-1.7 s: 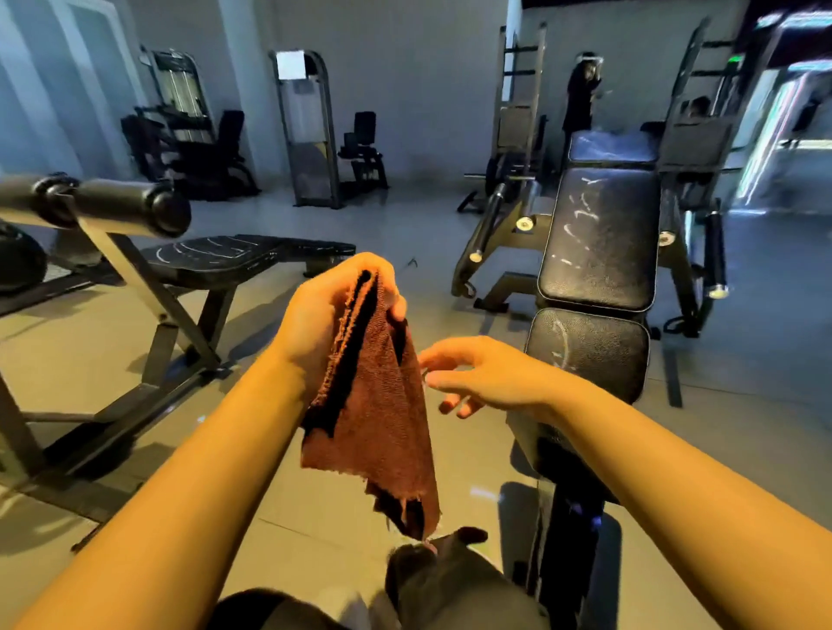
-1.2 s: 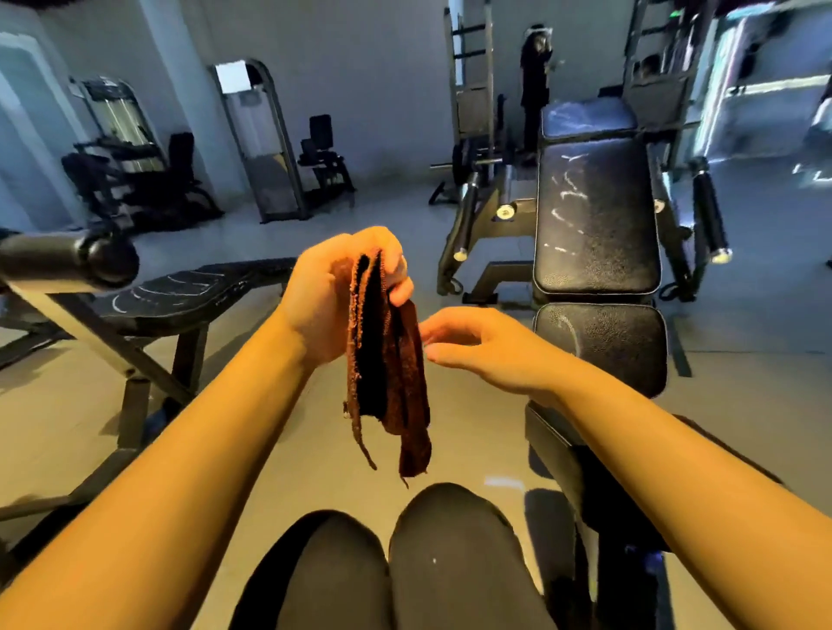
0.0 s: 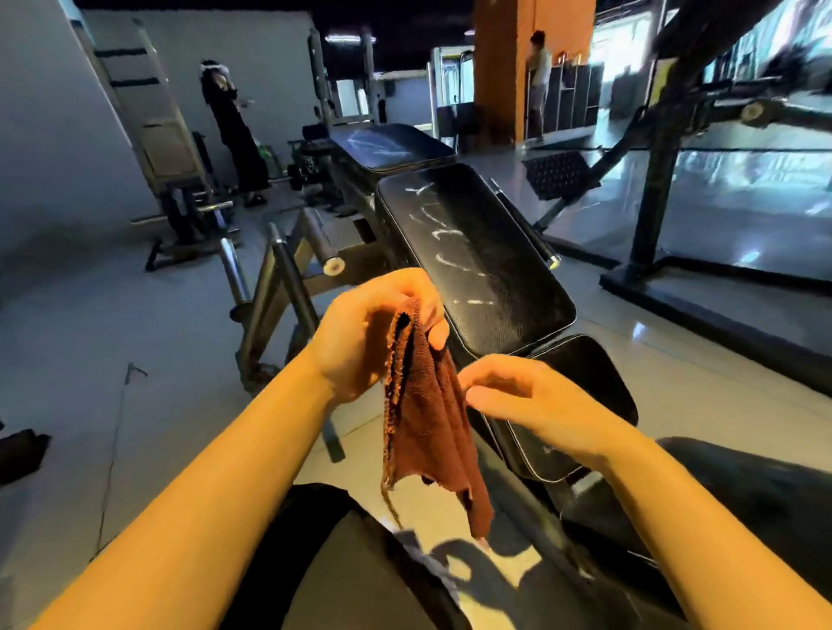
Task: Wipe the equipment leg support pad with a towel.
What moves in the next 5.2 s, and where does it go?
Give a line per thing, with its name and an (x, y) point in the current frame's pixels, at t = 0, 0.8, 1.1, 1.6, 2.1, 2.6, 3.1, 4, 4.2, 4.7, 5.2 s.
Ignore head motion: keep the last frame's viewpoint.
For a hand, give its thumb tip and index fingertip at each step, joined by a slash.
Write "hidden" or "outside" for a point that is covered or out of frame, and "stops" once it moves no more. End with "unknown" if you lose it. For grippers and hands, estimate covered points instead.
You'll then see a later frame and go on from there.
rust-brown towel: (429, 409) (472, 437) (483, 417) (491, 410) (492, 407) (492, 411) (518, 410) (519, 412) (531, 417) (497, 416) (501, 430)
left hand: (424, 312)/(426, 324) (448, 399)/(442, 399) (439, 407)/(437, 415) (442, 418)/(441, 408) (447, 418)/(449, 399) (449, 426)/(445, 420) (471, 421)/(471, 412) (470, 450)/(466, 431) (491, 431)/(487, 421) (452, 429)/(447, 417) (461, 456)/(455, 447)
right hand: (462, 394)/(450, 393) (573, 458)/(574, 456) (538, 387)/(570, 377) (535, 377)/(567, 367) (532, 384)/(564, 366) (526, 375)/(556, 354) (554, 378)/(586, 360) (532, 377)/(573, 369) (563, 369)/(597, 353) (537, 376)/(570, 364) (485, 421)/(540, 383)

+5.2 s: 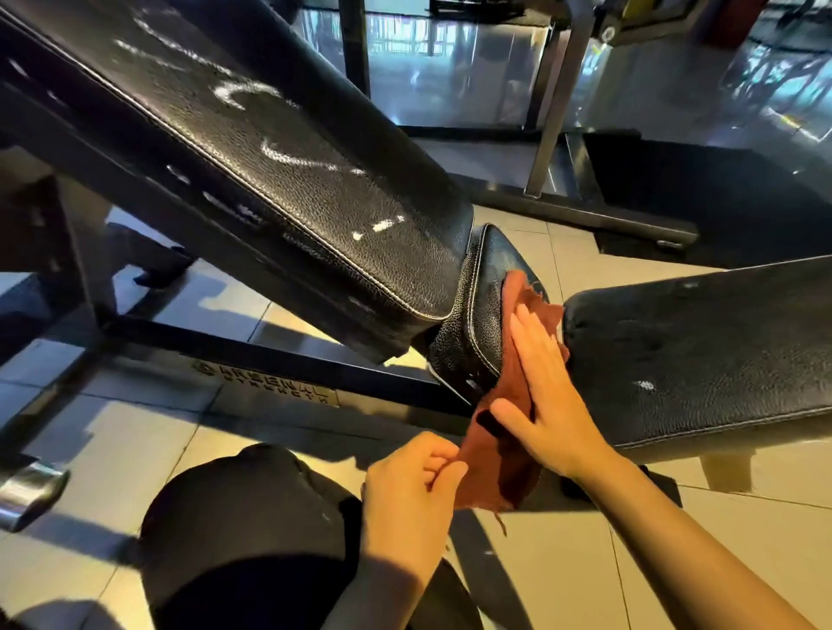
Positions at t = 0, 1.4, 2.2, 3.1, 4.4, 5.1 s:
rust-brown towel: (510, 396) (502, 388) (493, 364) (462, 435) (508, 337) (496, 322)
left hand: (460, 460)/(469, 462) (366, 441)/(358, 408) (453, 407)/(443, 391) (385, 420)/(414, 413) (449, 382)/(460, 357) (391, 384)/(418, 371)
right hand: (484, 399)/(514, 308) (460, 430)/(508, 333) (488, 290)/(490, 247) (542, 407)/(529, 380) (502, 285)/(511, 256) (487, 267)/(492, 238)

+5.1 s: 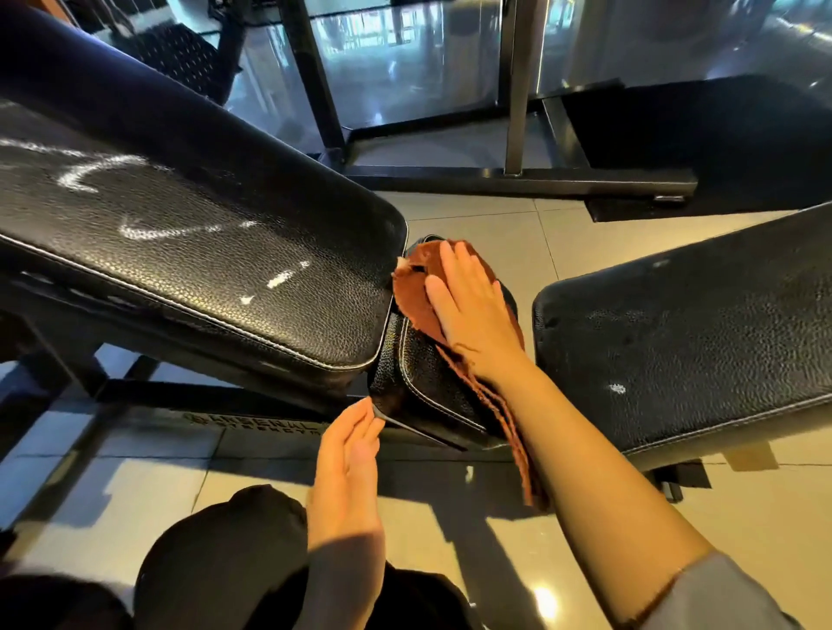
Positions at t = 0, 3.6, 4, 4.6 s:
rust-brown towel: (455, 338) hidden hidden (474, 411)

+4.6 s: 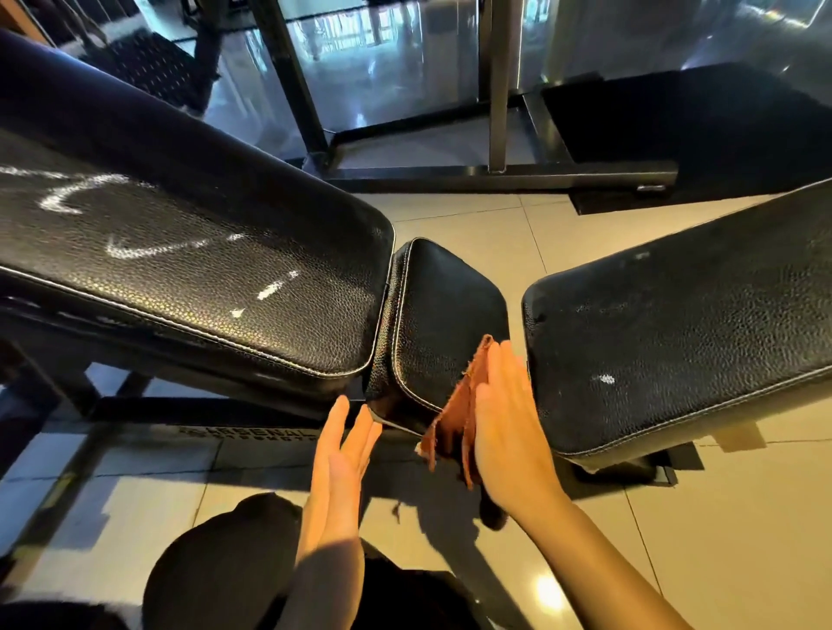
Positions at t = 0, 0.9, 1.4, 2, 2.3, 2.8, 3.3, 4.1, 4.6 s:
rust-brown towel: (468, 409) (417, 446) (270, 357) (94, 269) (257, 385) (315, 384) (280, 506) (167, 380) outside
left hand: (297, 288)/(315, 294) (375, 445)/(372, 458) (85, 359)/(51, 326) outside outside outside (304, 394)/(320, 339) (51, 445)/(19, 455) outside
right hand: (488, 383)/(503, 342) (440, 377)/(441, 347) (197, 370)/(237, 269) outside/(19, 150) (170, 400)/(252, 288) (327, 325)/(342, 274) (286, 413)/(259, 381) (178, 306)/(238, 229) outside

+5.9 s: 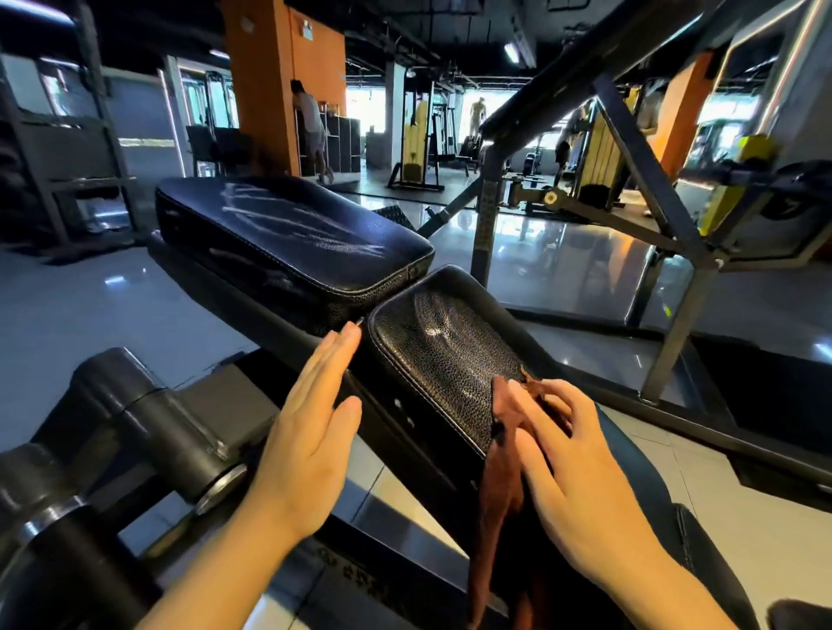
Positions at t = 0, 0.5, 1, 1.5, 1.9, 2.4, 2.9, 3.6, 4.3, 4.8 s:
rust-brown towel: (510, 481) (494, 512) (510, 480) (499, 468) (458, 427) (601, 564) (470, 439) (449, 415) (459, 448) (580, 579)
left hand: (353, 397)/(361, 325) (359, 393)/(360, 323) (366, 391)/(358, 324) (356, 389)/(360, 325) (363, 395)/(362, 327) (366, 405)/(360, 331) (348, 394)/(358, 333) (337, 386)/(353, 337) (336, 396)/(350, 340) (333, 397)/(352, 339)
right hand: (510, 431)/(498, 376) (479, 387)/(482, 317) (472, 429)/(462, 365) (467, 428)/(460, 360) (400, 322)/(408, 273) (571, 480)/(573, 418) (407, 369)/(436, 303) (356, 360)/(419, 296) (376, 392)/(441, 327) (511, 553)/(576, 465)

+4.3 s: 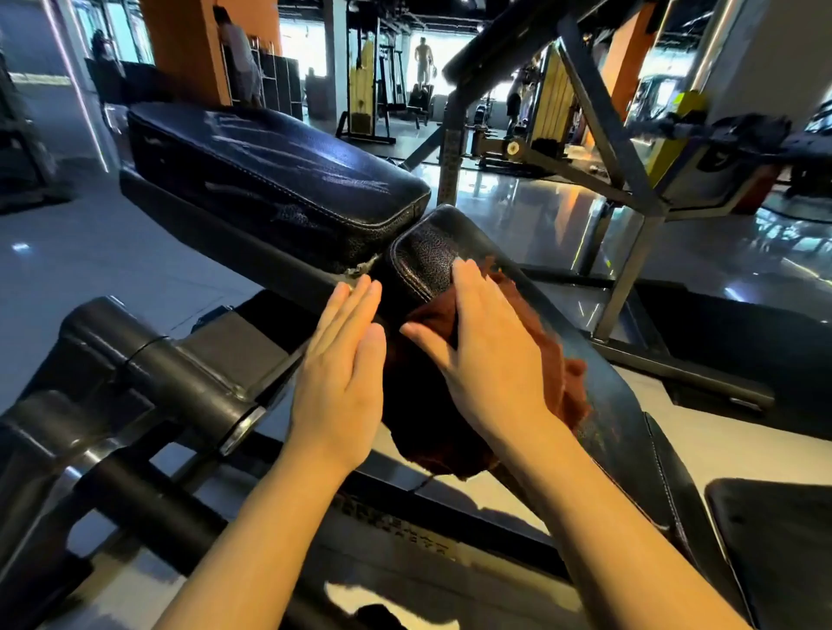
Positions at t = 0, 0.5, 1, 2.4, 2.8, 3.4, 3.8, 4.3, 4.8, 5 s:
rust-brown towel: (481, 370) (586, 469) (480, 353) (584, 434) (591, 442) (469, 331) (535, 404) (541, 393) (514, 447) (520, 460)
left hand: (371, 324)/(375, 272) (370, 326)/(376, 272) (381, 331)/(376, 275) (536, 472)/(485, 422) (450, 415)/(418, 367) (411, 401)/(376, 350) (465, 433)/(452, 393) (490, 446)/(496, 443) (445, 469)/(450, 476) (426, 457)/(433, 470)
right hand: (401, 323)/(454, 261) (530, 454)/(575, 381) (406, 329)/(447, 264) (516, 433)/(538, 343) (529, 474)/(548, 371) (413, 328)/(446, 242) (521, 441)/(532, 361) (482, 416)/(502, 305) (487, 311)/(487, 309) (555, 292)/(565, 296)

